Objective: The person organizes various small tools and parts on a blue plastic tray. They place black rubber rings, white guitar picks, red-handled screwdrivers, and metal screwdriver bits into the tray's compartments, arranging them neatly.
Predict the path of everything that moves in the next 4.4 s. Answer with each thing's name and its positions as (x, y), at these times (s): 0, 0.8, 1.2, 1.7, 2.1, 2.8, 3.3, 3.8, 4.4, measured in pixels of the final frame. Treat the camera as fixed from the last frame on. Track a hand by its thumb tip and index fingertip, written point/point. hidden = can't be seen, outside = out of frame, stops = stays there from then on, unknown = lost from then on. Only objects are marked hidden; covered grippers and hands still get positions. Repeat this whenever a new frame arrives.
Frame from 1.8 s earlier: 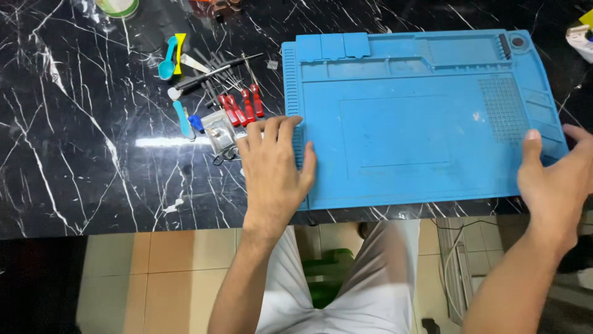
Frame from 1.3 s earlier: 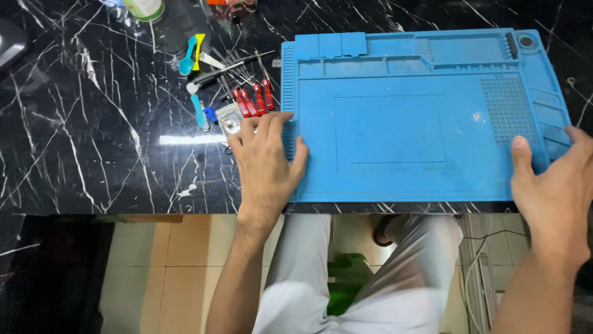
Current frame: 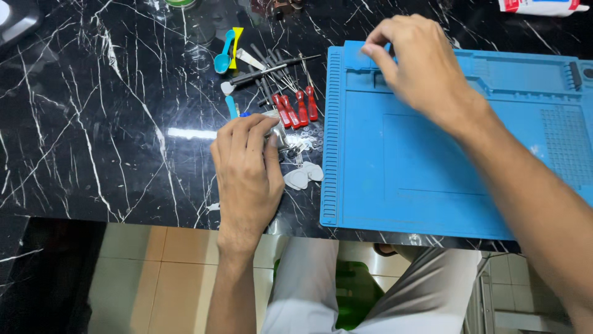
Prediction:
left hand: (272, 143)/(277, 127) (332, 165)/(332, 149) (360, 172)/(363, 152) (326, 171)/(326, 148) (448, 181)/(453, 153) outside outside outside outside
right hand: (367, 54)/(371, 54) (442, 156)/(441, 140) outside outside outside outside outside outside outside

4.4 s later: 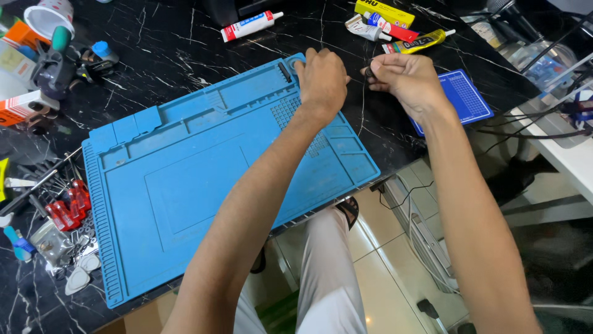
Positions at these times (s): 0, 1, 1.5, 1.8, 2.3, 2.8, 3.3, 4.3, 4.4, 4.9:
left hand: (350, 82)/(346, 77) (275, 57)/(275, 63) (270, 91)/(272, 92) (271, 91)/(271, 91) (275, 92)/(276, 93) (279, 84)/(280, 84) (289, 68)/(297, 69) (297, 68)/(302, 53) (295, 69)/(301, 55) (297, 66)/(298, 50)
right hand: (370, 72)/(369, 69) (315, 72)/(315, 68) (288, 57)/(287, 55) (288, 54)/(291, 51) (288, 59)/(289, 58) (305, 71)/(302, 68) (326, 65)/(322, 65) (369, 64)/(368, 59) (369, 63)/(367, 61) (362, 65)/(359, 65)

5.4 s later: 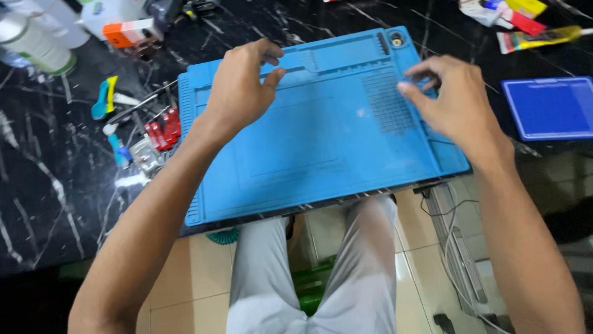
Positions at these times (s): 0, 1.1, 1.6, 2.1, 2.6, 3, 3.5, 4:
red-handled screwdrivers: (164, 131) (165, 127) (160, 133) (161, 141) (137, 153) (115, 149) stops
teal plastic scoop: (100, 102) (97, 95) (80, 104) (76, 98) stops
yellow plastic pry tool: (110, 94) (105, 86) (93, 92) (91, 100) stops
left hand: (282, 77)/(281, 59) (139, 115)/(152, 97) (129, 117)/(132, 104) (171, 146)/(179, 128) (131, 164)/(155, 146) (176, 184)/(164, 167) (173, 174)/(168, 168) (148, 181)/(154, 176)
right hand: (403, 92)/(408, 81) (160, 134)/(194, 124) (153, 125)/(189, 123) (286, 156)/(294, 134) (184, 169)/(176, 146) (196, 168)/(187, 143) (190, 159)/(186, 148) (184, 159)/(182, 151)

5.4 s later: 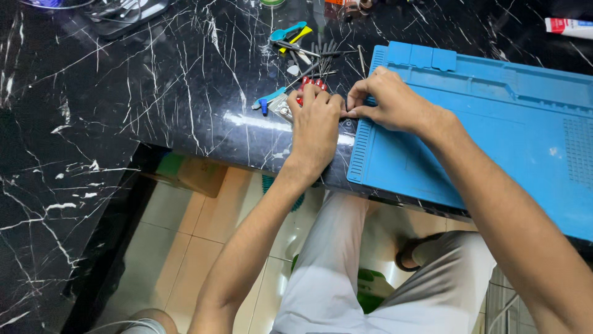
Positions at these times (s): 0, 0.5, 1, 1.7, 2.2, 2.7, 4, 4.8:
black rubber rings: hidden hidden (421, 116) (442, 132) (458, 144) (451, 146) (444, 156) (422, 155)
left hand: (347, 116)/(340, 115) (354, 105)/(349, 107) (409, 121)/(420, 116) (474, 149)/(469, 147) (449, 152)/(462, 146) (459, 157)/(461, 148) (365, 123)/(374, 113) (337, 126)/(340, 127)
right hand: (349, 122)/(352, 116) (369, 108)/(368, 99) (432, 113)/(428, 118) (474, 125)/(450, 107) (500, 121)/(458, 99) (460, 136)/(442, 105) (442, 147)/(441, 108) (435, 136)/(430, 104)

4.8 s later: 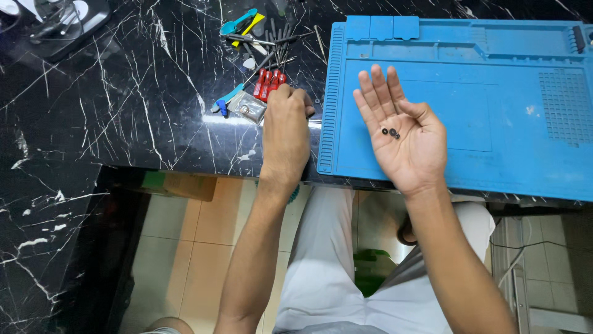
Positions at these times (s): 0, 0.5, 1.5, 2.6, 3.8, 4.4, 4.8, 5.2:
black rubber rings: (391, 133) (377, 137) (380, 149) (307, 195) hidden (312, 205) stops
left hand: (305, 114)/(309, 114) (297, 113)/(308, 109) (315, 157)/(323, 119) (293, 196)/(313, 173) (299, 230)/(313, 215) (292, 224)/(304, 224) (276, 128)/(292, 102) (302, 121)/(304, 103)
right hand: (401, 110)/(392, 77) (388, 112)/(374, 88) (393, 119)/(377, 95) (319, 166)/(301, 165) (311, 178)/(298, 181) (316, 186)/(301, 180) (313, 186)/(275, 188) (314, 185)/(277, 189)

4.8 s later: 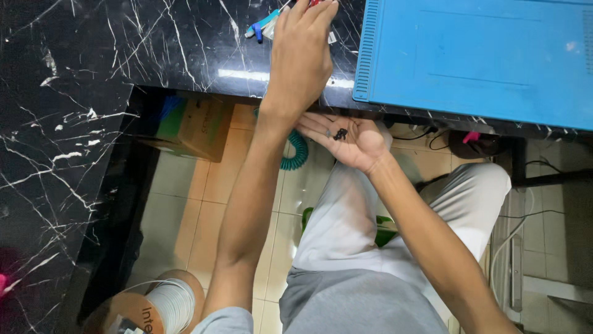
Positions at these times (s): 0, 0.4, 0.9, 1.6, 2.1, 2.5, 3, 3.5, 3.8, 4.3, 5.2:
left hand: (319, 36)/(339, 5) (340, 39)/(344, 21) (340, 124)/(353, 90) (347, 116)/(345, 98) (337, 130)/(339, 127) (370, 83)/(336, 56) (359, 130)/(357, 90) (354, 138)/(349, 140) (356, 146)/(345, 146) (371, 140)/(357, 135) outside
right hand: (342, 115)/(303, 117) (343, 113)/(306, 117) (343, 125)/(332, 114) (348, 107)/(331, 104) (341, 111)/(323, 110) (338, 124)/(322, 116) (342, 125)/(320, 117) (339, 116)/(332, 119) (336, 117)/(314, 114) (349, 132)/(356, 151) outside

